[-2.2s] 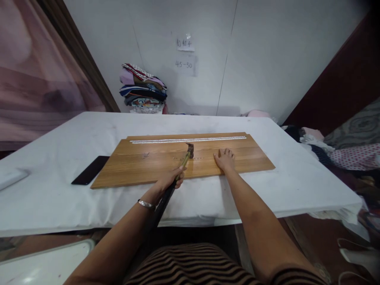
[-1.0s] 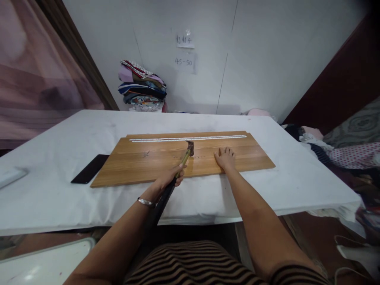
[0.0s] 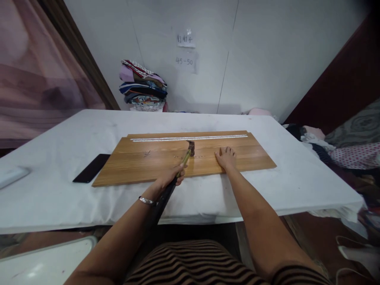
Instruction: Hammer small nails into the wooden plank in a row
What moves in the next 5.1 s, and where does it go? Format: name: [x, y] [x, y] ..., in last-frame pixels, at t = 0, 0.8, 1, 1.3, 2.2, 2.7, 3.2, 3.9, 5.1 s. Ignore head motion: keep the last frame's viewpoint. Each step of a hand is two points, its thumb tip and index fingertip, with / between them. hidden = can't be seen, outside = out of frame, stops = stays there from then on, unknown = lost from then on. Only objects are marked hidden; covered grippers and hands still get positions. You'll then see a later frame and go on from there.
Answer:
claw hammer with yellow and black handle: [175, 179] [175, 178] [176, 178] [176, 178] [176, 178] [176, 177] [199, 176] [209, 180] [203, 180]
left hand: [186, 163]/[187, 166] [186, 163]/[186, 165] [186, 164]/[186, 166] [186, 163]/[187, 166] [186, 164]/[187, 166] [188, 161]/[187, 163] [204, 164]/[203, 159] [172, 160]/[172, 158] [170, 162]/[169, 157]
right hand: [216, 152]/[221, 150] [217, 152]/[221, 150] [217, 152]/[221, 150] [217, 152]/[221, 150] [217, 152]/[221, 150] [217, 153]/[221, 150] [198, 155]/[197, 157] [195, 162]/[199, 163] [190, 162]/[196, 162]

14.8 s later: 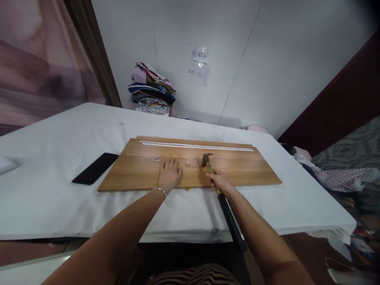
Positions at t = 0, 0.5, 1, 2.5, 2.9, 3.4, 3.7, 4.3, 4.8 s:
claw hammer with yellow and black handle: [219, 193] [219, 193] [220, 192] [222, 191] [223, 190] [227, 187] [231, 187] [229, 184] [228, 184]
right hand: [207, 174]/[211, 175] [206, 174]/[210, 174] [205, 174]/[210, 174] [209, 173]/[212, 173] [209, 173]/[213, 173] [211, 171]/[215, 171] [213, 172]/[216, 172] [213, 170]/[214, 171] [213, 169]/[214, 171]

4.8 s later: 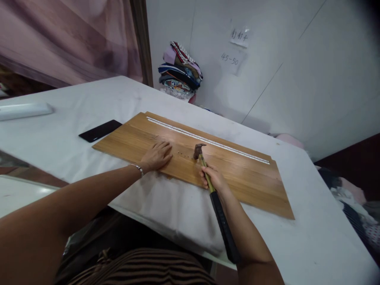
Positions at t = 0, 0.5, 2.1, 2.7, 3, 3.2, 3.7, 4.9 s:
claw hammer with yellow and black handle: [212, 191] [212, 191] [174, 171] [167, 184] [168, 183] stops
left hand: [171, 155]/[173, 148] [172, 154]/[172, 147] [182, 140]/[185, 148] [189, 155]/[190, 165] [190, 157]/[190, 166] [192, 156]/[191, 164] stops
right hand: [200, 167]/[202, 169] [201, 168]/[202, 169] [209, 163]/[212, 152] [219, 164]/[215, 158] [218, 165]/[213, 159] stops

